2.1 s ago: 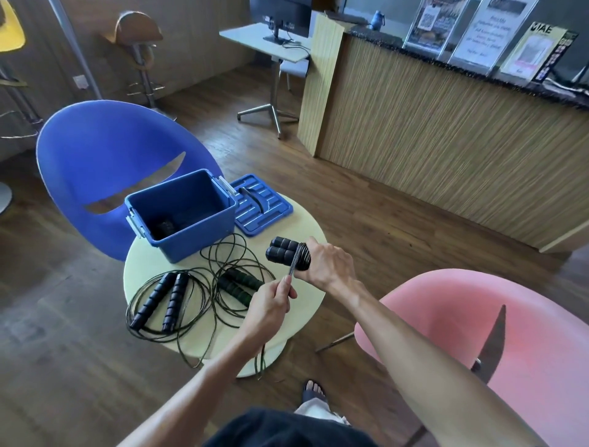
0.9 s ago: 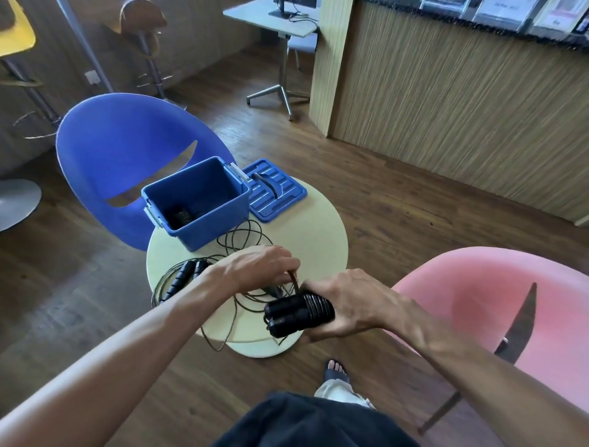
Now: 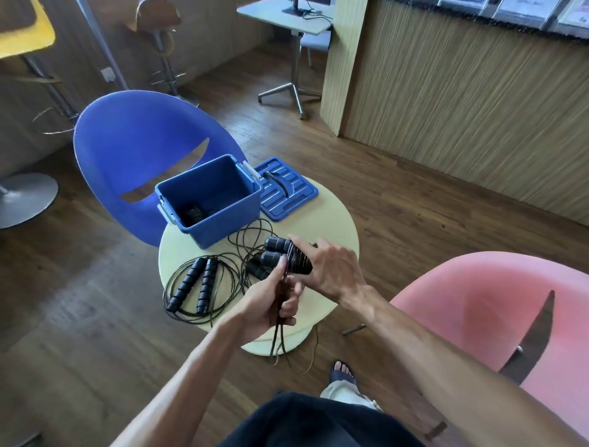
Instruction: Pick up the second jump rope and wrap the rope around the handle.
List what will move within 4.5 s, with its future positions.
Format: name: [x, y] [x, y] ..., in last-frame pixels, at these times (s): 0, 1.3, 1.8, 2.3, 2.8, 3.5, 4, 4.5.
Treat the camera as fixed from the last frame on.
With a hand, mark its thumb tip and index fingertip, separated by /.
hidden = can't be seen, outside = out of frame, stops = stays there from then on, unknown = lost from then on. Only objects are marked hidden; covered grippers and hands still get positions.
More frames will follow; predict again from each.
jump rope with black foam handles: [294, 258] [296, 263] [290, 283] [294, 319] [304, 278] [304, 266] [298, 267] [294, 289]
left hand: [286, 256]/[298, 292] [286, 285]/[286, 310] [276, 295]/[280, 301] [287, 278]/[274, 279] [280, 278]/[280, 283] [294, 271]/[299, 291] [288, 283]/[291, 306] [264, 296]/[266, 304]
right hand: [280, 272]/[292, 233] [291, 275]/[299, 253] [292, 302]/[283, 271] [308, 328]/[295, 301] [312, 283]/[295, 247] [302, 272]/[300, 238] [300, 279]/[303, 256] [298, 311]/[278, 275]

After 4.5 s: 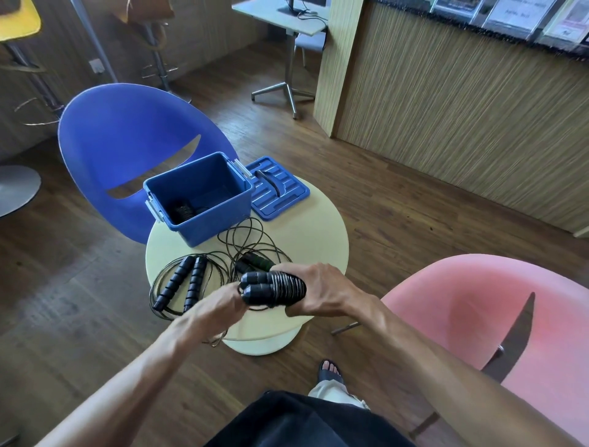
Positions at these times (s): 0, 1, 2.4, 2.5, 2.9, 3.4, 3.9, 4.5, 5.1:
jump rope with black foam handles: [283, 288] [291, 294] [281, 272] [281, 270] [284, 275] [281, 285] [295, 257] [294, 259] [293, 261]
left hand: [253, 295]/[254, 304] [250, 277]/[234, 281] [263, 268]/[266, 289] [264, 271]/[262, 290] [260, 258]/[260, 265] [255, 256]/[262, 251] [271, 290]/[268, 292] [268, 270]/[281, 293] [270, 288]/[263, 308]
right hand: [286, 311]/[267, 274] [281, 317]/[283, 276] [267, 287]/[288, 259] [268, 285]/[289, 257] [276, 288]/[291, 255] [276, 295]/[284, 254] [283, 271]/[298, 238] [284, 270]/[297, 239] [281, 275]/[292, 252]

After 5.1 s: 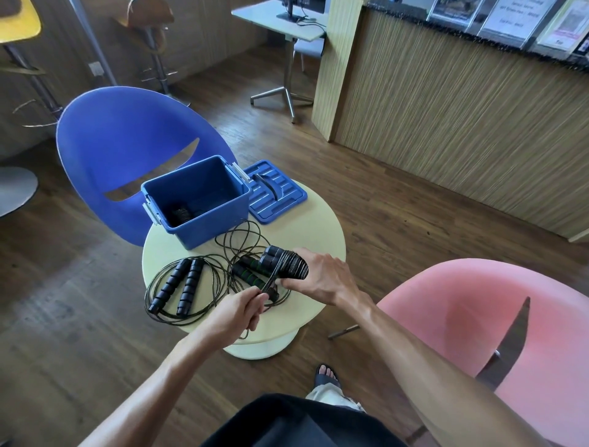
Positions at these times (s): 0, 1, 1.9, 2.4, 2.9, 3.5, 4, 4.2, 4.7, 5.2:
jump rope with black foam handles: [289, 265] [287, 278] [283, 268] [284, 264] [286, 266] [283, 263] [277, 263] [276, 261] [277, 260] [282, 264]
left hand: [266, 292]/[259, 311] [275, 264]/[273, 267] [265, 276]/[259, 280] [260, 275]/[266, 272] [262, 282]/[267, 275] [261, 278]/[257, 274] [263, 251]/[261, 250] [265, 251]/[262, 249] [269, 247]/[267, 245] [270, 255]/[272, 254]
right hand: [278, 279]/[288, 256] [278, 293]/[288, 264] [270, 281]/[288, 257] [267, 277]/[287, 255] [274, 277]/[291, 258] [271, 277]/[284, 244] [265, 277]/[279, 244] [268, 274]/[281, 240] [272, 271]/[282, 236] [274, 272]/[288, 242]

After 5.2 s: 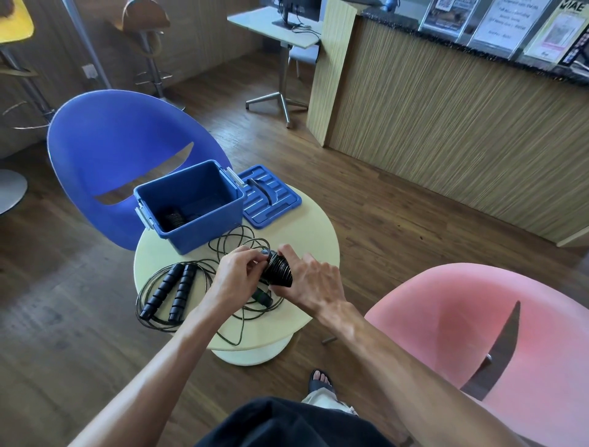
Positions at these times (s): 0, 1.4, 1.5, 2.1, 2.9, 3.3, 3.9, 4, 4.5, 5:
jump rope with black foam handles: [276, 270] [274, 269] [273, 269] [274, 262] [276, 257] [264, 266] [270, 259] [274, 256] [278, 264] [277, 266]
left hand: [263, 261]/[266, 259] [251, 249]/[267, 254] [255, 252]/[264, 252] [259, 250]/[254, 247] [262, 244]/[259, 236] [254, 243]/[255, 247] [261, 262]/[260, 240] [262, 256]/[261, 234] [267, 256]/[275, 247] [266, 253]/[271, 250]
right hand: [268, 278]/[282, 248] [267, 281]/[269, 249] [265, 279]/[267, 247] [264, 277]/[269, 243] [264, 271]/[270, 239] [252, 276]/[258, 243] [259, 266]/[270, 235] [260, 266]/[272, 234] [267, 277]/[274, 242] [266, 278]/[277, 239]

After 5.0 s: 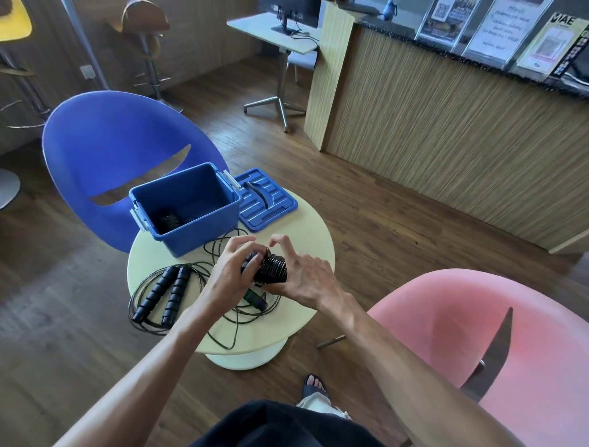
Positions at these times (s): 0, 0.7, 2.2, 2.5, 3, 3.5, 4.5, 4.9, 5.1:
jump rope with black foam handles: [271, 269] [264, 262] [255, 270] [245, 273] [258, 256] [263, 235] [236, 230] [227, 234] [230, 231]
left hand: [261, 257]/[266, 254] [264, 266]/[254, 266] [251, 296]/[243, 283] [244, 302]/[238, 250] [253, 263]/[253, 245] [266, 256]/[262, 223] [227, 236]/[230, 221] [226, 250]/[226, 221] [226, 238]/[226, 222]
right hand: [261, 281]/[272, 242] [252, 272]/[273, 261] [256, 281]/[264, 263] [254, 277]/[259, 257] [264, 255]/[264, 241] [272, 230]/[268, 216] [241, 233]/[240, 221] [234, 234]/[229, 217] [235, 231]/[236, 218]

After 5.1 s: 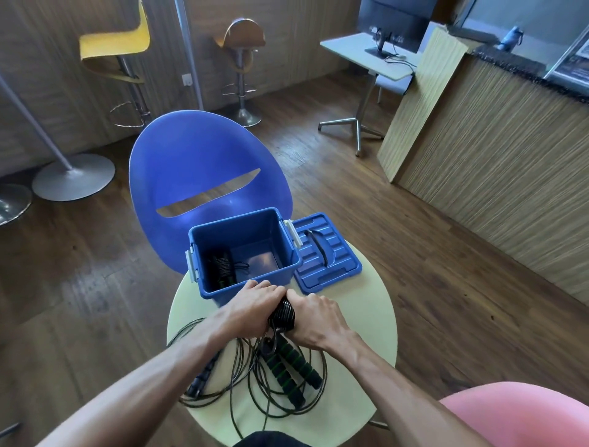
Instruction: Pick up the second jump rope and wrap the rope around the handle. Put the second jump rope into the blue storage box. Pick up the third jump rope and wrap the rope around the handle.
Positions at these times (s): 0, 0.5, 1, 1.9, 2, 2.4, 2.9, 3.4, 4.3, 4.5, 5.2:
jump rope with black foam handles: [282, 315] [276, 291] [252, 245] [240, 262] [239, 262] [238, 256] [243, 262] stops
jump rope with black and blue handles: [202, 371] [202, 371] [202, 371] [202, 371] [202, 371] [202, 371] [202, 371] [202, 371] [230, 363] [239, 363] [253, 363]
left hand: [275, 323]/[278, 302] [258, 317]/[260, 264] [202, 251]/[187, 237] [211, 245]/[191, 228] [211, 244]/[191, 228] [214, 247]/[197, 233] [237, 311]/[237, 290] [209, 345]/[218, 324] [202, 376]/[211, 368] [214, 383]/[223, 362] [230, 374]/[245, 346]
right hand: [286, 318]/[291, 301] [275, 306]/[284, 277] [242, 255]/[263, 239] [243, 272]/[246, 247] [240, 276]/[245, 247] [231, 262]/[244, 245] [255, 307]/[270, 282] [264, 361]/[285, 330] [211, 403]/[246, 362] [223, 399]/[261, 356] [259, 379]/[261, 351]

